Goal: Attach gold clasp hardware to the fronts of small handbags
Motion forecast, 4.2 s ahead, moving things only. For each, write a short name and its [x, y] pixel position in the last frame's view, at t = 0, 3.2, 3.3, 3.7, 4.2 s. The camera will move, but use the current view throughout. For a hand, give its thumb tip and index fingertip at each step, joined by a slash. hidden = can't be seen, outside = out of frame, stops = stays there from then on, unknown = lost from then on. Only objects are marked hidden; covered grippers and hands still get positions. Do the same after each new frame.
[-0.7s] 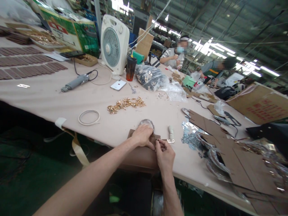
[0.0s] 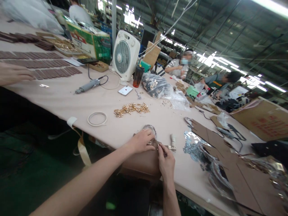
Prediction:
left hand: [155, 149]/[154, 141] [145, 132]/[147, 132] [144, 131]/[146, 130] stops

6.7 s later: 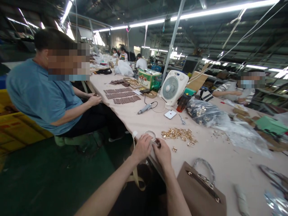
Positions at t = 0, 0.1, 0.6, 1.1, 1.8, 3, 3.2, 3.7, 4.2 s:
small gold clasp piece: [175, 149] [175, 149] [175, 149] [175, 149] [175, 149] [175, 149] [175, 149] [180, 153] [187, 159]
left hand: [150, 145]/[154, 139] [150, 144]/[155, 139] [154, 142]/[156, 141] [156, 143]/[157, 144] [156, 142]/[157, 144] [163, 145]/[165, 138] [176, 146]/[173, 144] [181, 156]/[181, 155] [186, 161]/[189, 161]
right hand: [155, 144]/[155, 139] [155, 143]/[155, 139] [156, 144]/[155, 142] [158, 145]/[158, 141] [158, 144]/[156, 144] [184, 161]/[183, 161] [184, 160]/[183, 161] [189, 160]/[188, 159] [195, 160]/[192, 156]

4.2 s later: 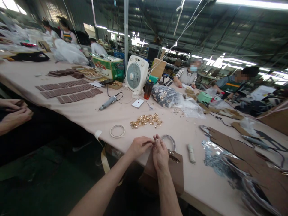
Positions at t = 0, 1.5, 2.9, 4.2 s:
right hand: [158, 140]/[157, 138] [155, 142]/[155, 142] [153, 144]/[152, 141] [154, 144]/[154, 142]

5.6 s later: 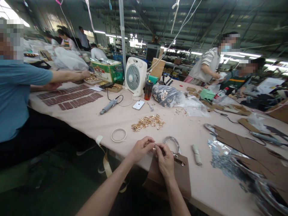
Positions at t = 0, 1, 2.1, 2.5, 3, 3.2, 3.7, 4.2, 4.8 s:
small brown handbag: [170, 176] [170, 176] [170, 176] [170, 176] [167, 172] [168, 172] [171, 173] [170, 174] [168, 173]
small gold clasp piece: [154, 148] [154, 147] [155, 147] [167, 152] [184, 158] [193, 167] [188, 164] [175, 158] [173, 156]
left hand: [155, 147]/[155, 143] [154, 146]/[156, 146] [155, 149]/[158, 145] [156, 149]/[160, 145] [158, 156]/[161, 143] [166, 160]/[168, 147] [178, 175]/[180, 170] [175, 172]/[177, 169] [163, 155]/[165, 150]
right hand: [157, 147]/[155, 146] [158, 149]/[156, 149] [160, 146]/[157, 147] [161, 146]/[155, 146] [182, 161]/[183, 156] [193, 167]/[193, 164] [191, 163]/[189, 158] [176, 157]/[174, 155] [176, 157]/[174, 154]

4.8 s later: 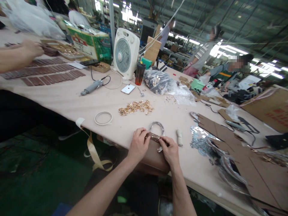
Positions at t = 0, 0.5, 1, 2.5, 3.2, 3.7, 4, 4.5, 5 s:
left hand: [149, 137]/[151, 133] [150, 131]/[150, 133] [153, 131]/[152, 131] [151, 133]/[150, 136] [152, 135]/[149, 136] [152, 135]/[149, 136] [152, 135]/[149, 136] [152, 135]/[149, 136] [150, 134]/[148, 136]

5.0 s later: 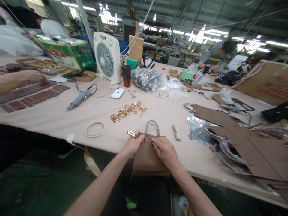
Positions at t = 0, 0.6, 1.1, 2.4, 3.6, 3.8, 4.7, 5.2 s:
small brown handbag: [150, 156] [149, 156] [152, 154] [152, 156] [140, 174] [147, 165] [148, 148] [151, 152]
small gold clasp piece: [152, 141] [154, 140] [164, 140] [167, 141] hidden hidden hidden hidden
left hand: [145, 137]/[143, 139] [145, 134]/[143, 138] [139, 129]/[142, 131] [147, 142]/[144, 131] [125, 212]/[124, 161] [113, 148]/[119, 143] unknown
right hand: [154, 143]/[151, 142] [158, 144]/[159, 133] [165, 145]/[165, 134] [167, 144]/[171, 143] unknown

